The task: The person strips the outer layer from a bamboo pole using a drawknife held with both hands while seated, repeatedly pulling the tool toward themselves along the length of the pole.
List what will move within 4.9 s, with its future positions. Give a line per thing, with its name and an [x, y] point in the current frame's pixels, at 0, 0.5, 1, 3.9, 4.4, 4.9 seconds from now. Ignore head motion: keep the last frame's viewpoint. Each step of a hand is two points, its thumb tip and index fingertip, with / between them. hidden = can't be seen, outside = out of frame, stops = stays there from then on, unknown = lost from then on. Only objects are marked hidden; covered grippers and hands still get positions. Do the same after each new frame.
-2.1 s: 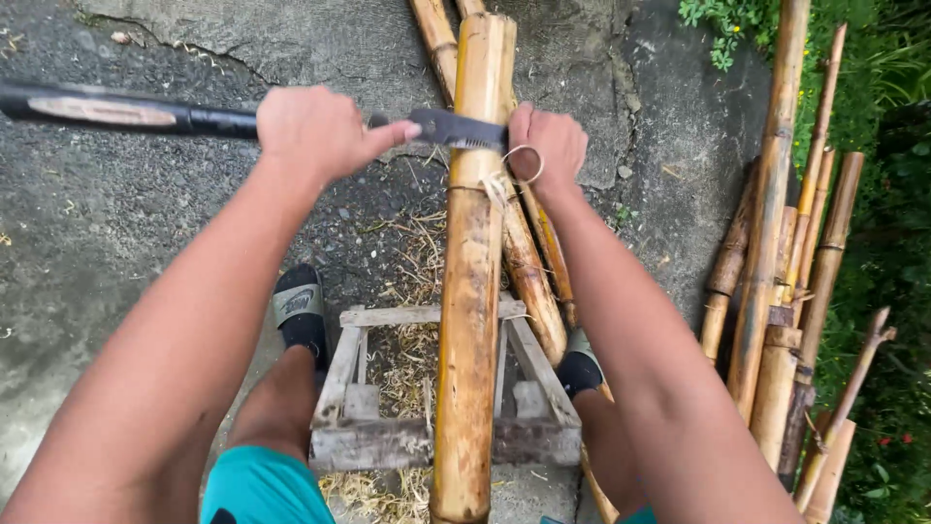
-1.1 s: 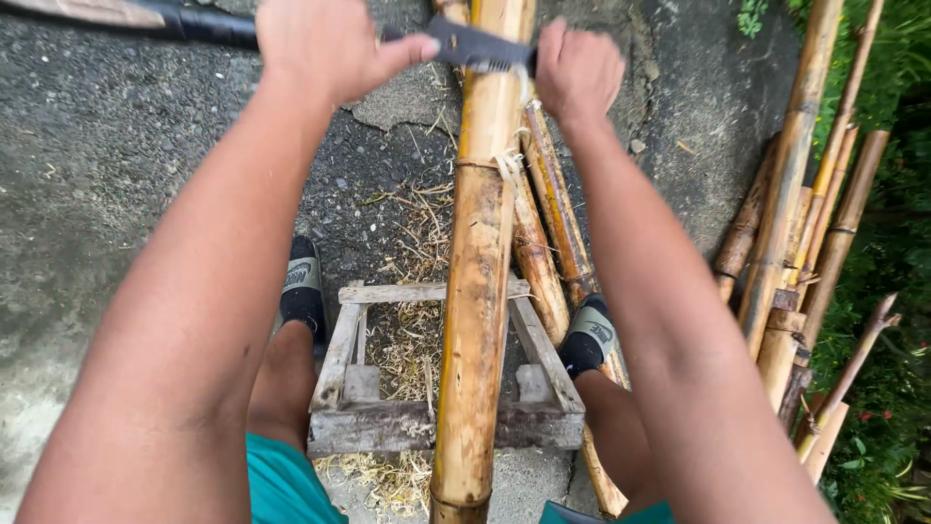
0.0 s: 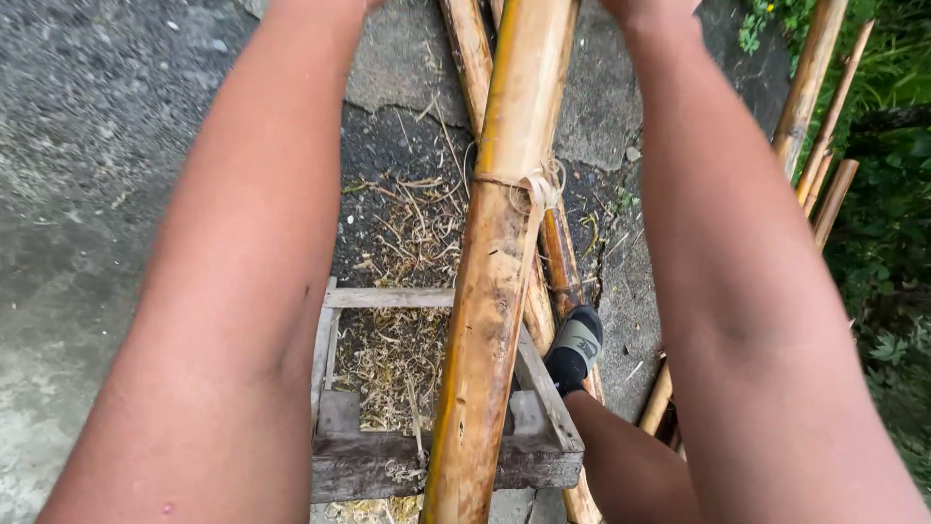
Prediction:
black-handled blade tool: hidden hidden [247, 31] hidden hidden [261, 106]

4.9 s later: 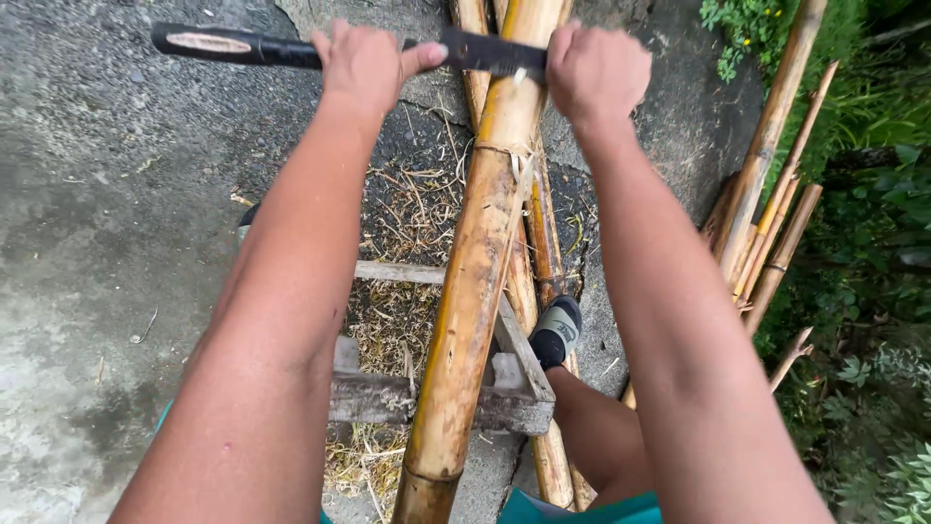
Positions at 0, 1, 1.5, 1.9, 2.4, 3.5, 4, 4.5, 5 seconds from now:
black-handled blade tool: [303, 55] [310, 58] [299, 109] [296, 99] [287, 127] [296, 191] [293, 178] [291, 185] [299, 129]
right hand: [570, 19]/[578, 67] [573, 22]/[584, 67] [561, 78]/[567, 118] [558, 87]/[566, 124] [551, 91]/[556, 125] [549, 92]/[566, 122] [546, 80]/[567, 108] [555, 101]/[567, 134] [572, 109]/[575, 143]

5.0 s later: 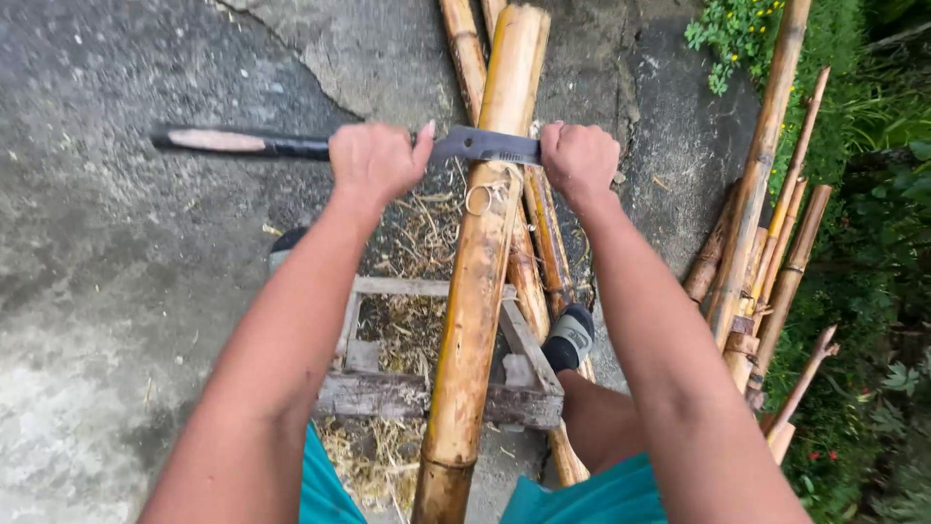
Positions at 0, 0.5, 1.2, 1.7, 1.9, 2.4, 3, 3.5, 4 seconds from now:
black-handled blade tool: [316, 148] [315, 103] [318, 135] [313, 129] [319, 110] [321, 113] [308, 132] [314, 111] [310, 128]
left hand: [432, 124]/[399, 154] [437, 104]/[400, 129] [431, 121]/[400, 152] [434, 111]/[403, 139] [434, 113]/[404, 142] [445, 116]/[408, 139] [428, 122]/[394, 148] [434, 106]/[398, 138] [431, 119]/[396, 149]
right hand: [557, 117]/[563, 148] [567, 110]/[571, 142] [561, 129]/[562, 158] [566, 139]/[568, 171] [567, 119]/[568, 147] [568, 147]/[565, 173] [559, 136]/[560, 169] [565, 121]/[564, 156] [557, 144]/[558, 174]

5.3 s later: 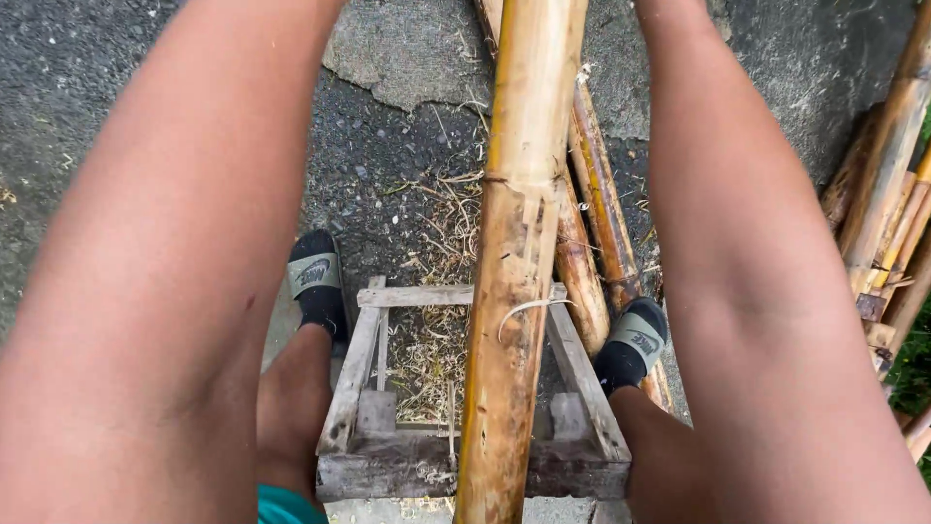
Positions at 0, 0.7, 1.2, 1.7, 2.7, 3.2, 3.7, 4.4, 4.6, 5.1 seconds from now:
black-handled blade tool: hidden hidden [254, 33] [235, 45] [259, 101] [273, 121] [269, 14] [278, 107] [269, 140] [283, 165]

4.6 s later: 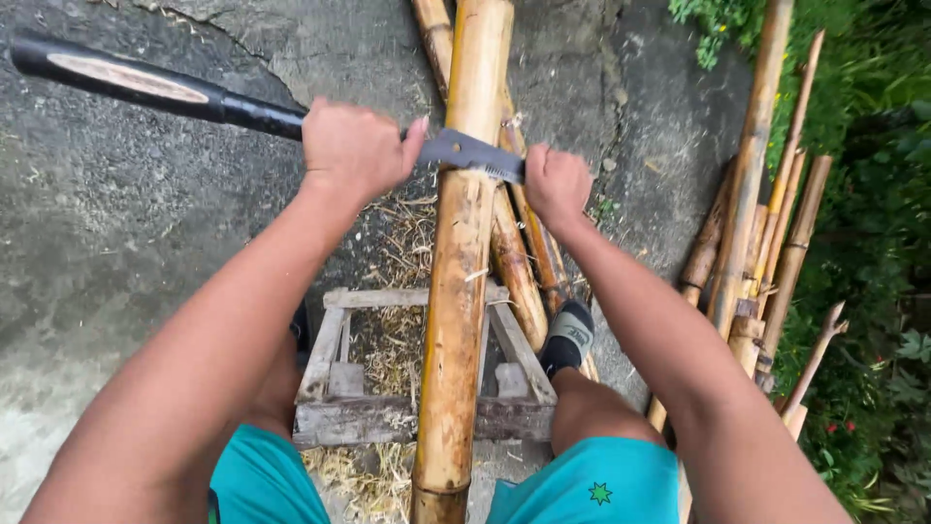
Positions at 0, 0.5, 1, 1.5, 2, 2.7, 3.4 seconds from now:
black-handled blade tool: [289, 124] [298, 144] [293, 82] [301, 191] [282, 358] [291, 400] [289, 217]
left hand: [422, 120]/[378, 146] [424, 125]/[380, 153] [430, 112]/[384, 140] [421, 195]/[383, 222] [397, 321]/[363, 341] [416, 350]/[379, 364] [456, 220]/[381, 228]
right hand: [542, 141]/[543, 175] [549, 139]/[551, 170] [549, 134]/[550, 160] [540, 197]/[543, 225] [517, 307]/[521, 317] [514, 314]/[521, 330] [538, 181]/[540, 209]

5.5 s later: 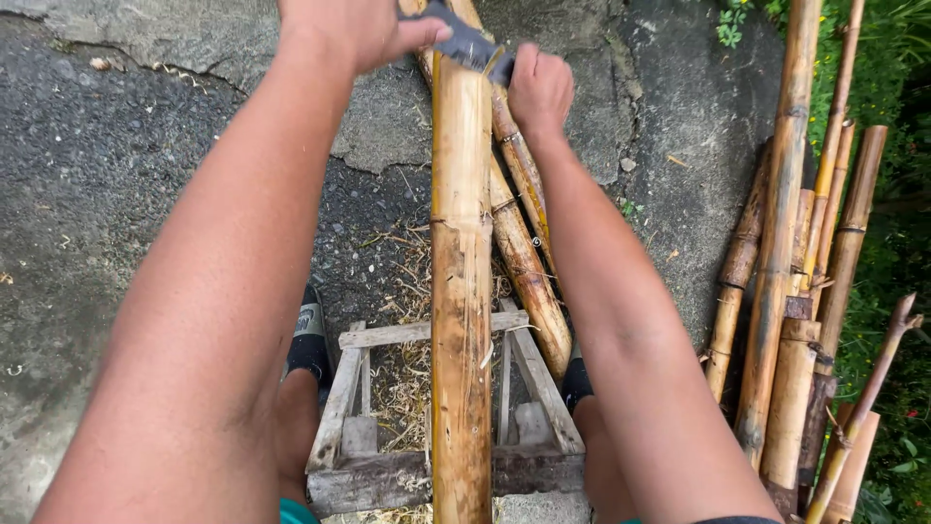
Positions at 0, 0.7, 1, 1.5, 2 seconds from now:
black-handled blade tool: [460, 41] [257, 136] [273, 60] [270, 175] [277, 123]
left hand: [435, 34]/[369, 21] [435, 200]/[357, 194] [445, 119]/[362, 112] [435, 226]/[359, 228] [446, 157]/[364, 169]
right hand: [531, 45]/[521, 80] [522, 177]/[520, 196] [531, 113]/[527, 133] [517, 205]/[520, 220] [539, 129]/[540, 154]

